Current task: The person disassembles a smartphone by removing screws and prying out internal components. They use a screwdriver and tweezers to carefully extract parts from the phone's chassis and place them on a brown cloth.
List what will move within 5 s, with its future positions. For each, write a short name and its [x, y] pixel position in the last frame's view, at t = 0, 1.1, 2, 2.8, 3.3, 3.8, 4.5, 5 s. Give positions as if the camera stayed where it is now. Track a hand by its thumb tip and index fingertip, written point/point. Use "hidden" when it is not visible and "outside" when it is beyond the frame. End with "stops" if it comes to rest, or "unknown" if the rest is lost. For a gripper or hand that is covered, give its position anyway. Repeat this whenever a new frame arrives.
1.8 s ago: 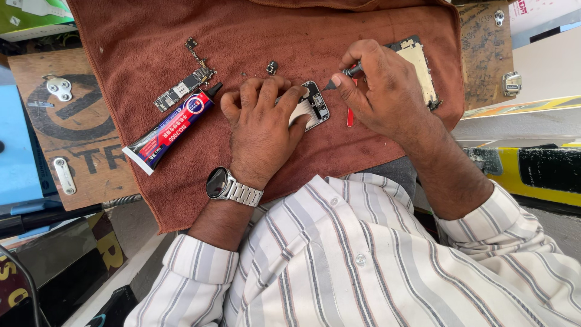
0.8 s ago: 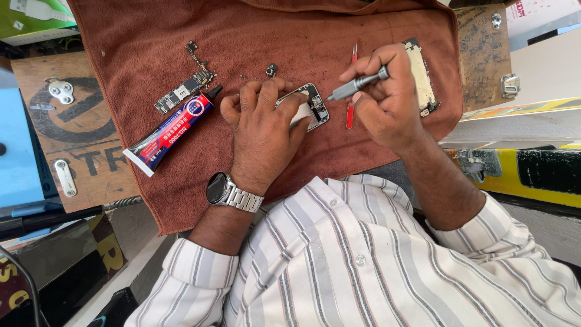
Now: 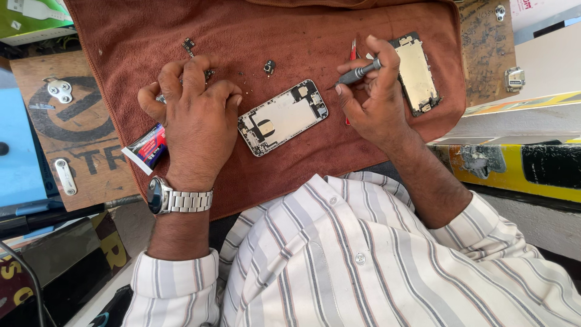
silver phone chassis: [282, 117] [282, 117] [282, 117] [294, 114] [294, 112] [297, 111] [348, 102] [348, 102]
gray precision screwdriver: [356, 74] [351, 81] [334, 98] [324, 90] [330, 89] [339, 87] [363, 82] [360, 83]
left hand: [236, 99]/[233, 100] [237, 95]/[231, 99] [312, 67]/[314, 59] [317, 136]/[289, 86] [316, 135]/[290, 86] [313, 135]/[290, 84] [310, 98]/[305, 101] [310, 95]/[307, 87]
right hand: [342, 86]/[371, 42] [334, 93]/[381, 49] [321, 109]/[341, 79] [325, 108]/[328, 75] [331, 98]/[336, 80] [333, 99]/[345, 79] [366, 78]/[383, 68] [362, 80]/[378, 68]

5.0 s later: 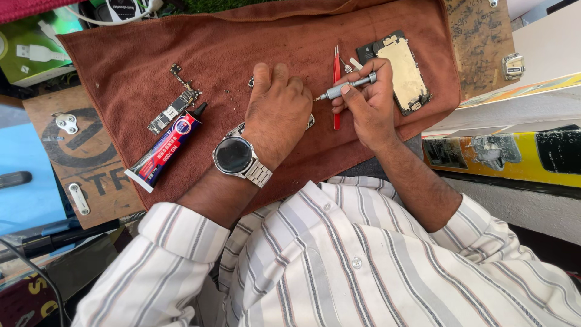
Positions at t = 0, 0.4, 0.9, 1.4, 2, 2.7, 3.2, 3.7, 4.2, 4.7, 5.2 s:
silver phone chassis: [310, 122] [310, 122] [310, 122] [310, 122] [310, 122] [310, 122] [310, 122] [310, 122] [310, 122] [286, 113] [288, 113]
gray precision screwdriver: [345, 88] [344, 90] [344, 90] [347, 90] [351, 87] [348, 87] [344, 88] [341, 88] [344, 86] [343, 85] [353, 74]
left hand: [297, 106]/[293, 98] [296, 110]/[296, 98] [294, 108]/[295, 97] [300, 113]/[292, 94] [302, 79]/[296, 74] [282, 85]/[280, 77] [298, 80]/[293, 80] [211, 94]/[208, 96] [227, 105]/[225, 101] [298, 140]/[282, 80] [300, 140]/[285, 86]

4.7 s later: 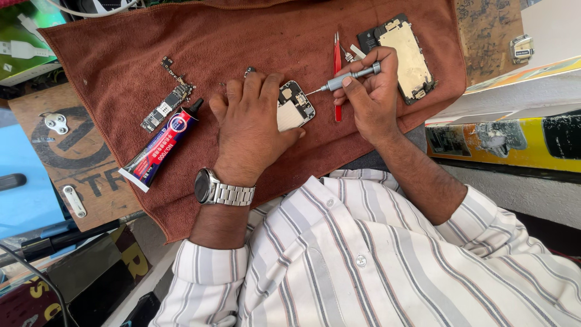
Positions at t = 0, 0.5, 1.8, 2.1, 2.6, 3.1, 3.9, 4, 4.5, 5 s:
silver phone chassis: [287, 113] [289, 111] [269, 131] [275, 130] [286, 113] [252, 100] [224, 96] [229, 97] [233, 111] [235, 112]
gray precision screwdriver: [346, 79] [357, 68] [323, 100] stops
red tweezers: [338, 75] [338, 75] [382, 60] [384, 59] [354, 92] [360, 109] [368, 119] [375, 118] [371, 121] [367, 146]
small black speaker module: [286, 94] [286, 94] [286, 94] [286, 94] [321, 96] [299, 115] [276, 116] [281, 117] [281, 127] [286, 133]
left hand: [300, 136]/[282, 75] [301, 136]/[285, 81] [218, 91]/[211, 83] [268, 164]/[258, 105] [269, 132]/[265, 62] [292, 115]/[275, 86] [194, 99]/[265, 92] [197, 95]/[271, 92] [203, 112]/[275, 99] [211, 119]/[285, 100]
right hand: [349, 76]/[365, 62] [355, 70]/[371, 65] [390, 55]/[372, 39] [387, 48]/[383, 58] [333, 106]/[333, 86] [366, 110]/[345, 95] [342, 120]/[344, 105] [347, 123]/[349, 107] [340, 131]/[346, 119] [334, 145]/[340, 134]

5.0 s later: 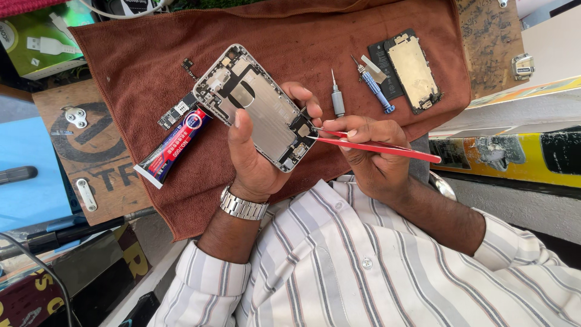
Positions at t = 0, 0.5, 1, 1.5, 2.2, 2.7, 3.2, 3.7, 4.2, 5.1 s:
silver phone chassis: [256, 107] [263, 109] [268, 111] [272, 114] [275, 116] [270, 112] [263, 108] [158, 93] [149, 95] [174, 96]
red tweezers: [377, 148] [377, 127] [365, 112] [363, 110] [361, 128] [350, 140] [334, 150] [345, 117] [313, 99] [329, 100]
small black speaker module: [303, 130] [306, 136] [310, 139] [317, 140] [322, 142] [324, 158] [304, 161] [312, 129] [284, 122] hidden
left hand: [233, 114]/[301, 100] [245, 116]/[307, 96] [285, 141]/[308, 102] [302, 140]/[307, 104] [311, 141]/[311, 106] [296, 134]/[308, 105] [268, 115]/[298, 100] [100, 118]/[179, 78] [89, 122]/[163, 82] [120, 113]/[209, 76]
right hand: [346, 145]/[352, 135] [350, 135]/[357, 121] [355, 123]/[355, 109] [355, 120]/[353, 110] [334, 145]/[327, 130] [328, 156]/[326, 148] [316, 164]/[318, 158] [323, 133]/[321, 118] [297, 122]/[295, 111] [327, 118]/[318, 125]

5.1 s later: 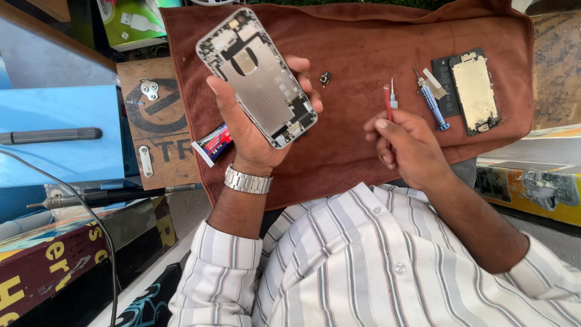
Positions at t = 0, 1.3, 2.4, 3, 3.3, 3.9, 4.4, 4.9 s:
silver phone chassis: [257, 78] [368, 81] [358, 77] [362, 80] [375, 86] [358, 90] [367, 121] [365, 127]
gray precision screwdriver: [393, 100] [393, 100] [393, 100] [393, 100] [393, 100] [442, 112] [461, 97] [445, 102]
red tweezers: [389, 105] [422, 115] [430, 116] [445, 91] [445, 72] stops
left hand: [205, 86]/[286, 65] [342, 59]/[394, 68] [323, 51]/[379, 55] [322, 54]/[389, 57] [351, 64]/[394, 72] [328, 61]/[343, 42] [366, 116]/[357, 88] [354, 122]/[361, 94]
right hand: [383, 123]/[372, 129] [376, 126]/[377, 112] [388, 122]/[388, 114] [414, 114]/[430, 88] [425, 115]/[415, 97] [423, 112]/[427, 101] [430, 110]/[489, 82] [419, 116]/[469, 86]

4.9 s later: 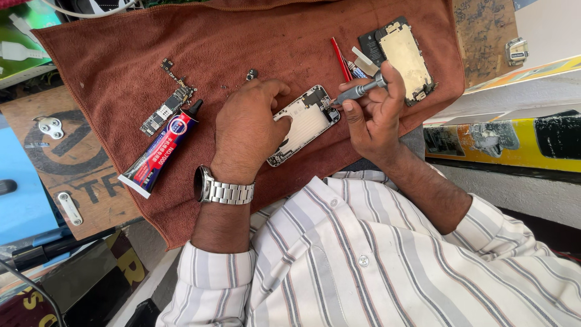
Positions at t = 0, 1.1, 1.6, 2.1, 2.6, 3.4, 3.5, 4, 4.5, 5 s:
gray precision screwdriver: [357, 92] [315, 116] [328, 114] [321, 123] [323, 119] [351, 80] [349, 82] [364, 82] [388, 84] [372, 107]
left hand: [287, 122]/[285, 93] [284, 124]/[291, 98] [284, 125]/[292, 99] [284, 124]/[291, 100] [286, 126]/[293, 100] [306, 108]/[302, 100] [307, 103]/[302, 97] [290, 89]/[283, 87] [272, 75]/[270, 67] [303, 121]/[298, 80]
right hand: [348, 103]/[383, 66] [325, 112]/[339, 103] [321, 110]/[335, 97] [344, 110]/[333, 96] [343, 110]/[337, 94] [376, 70]/[381, 56] [372, 72]/[378, 57] [379, 75]/[391, 57] [396, 80]/[409, 62] [367, 105]/[384, 92]

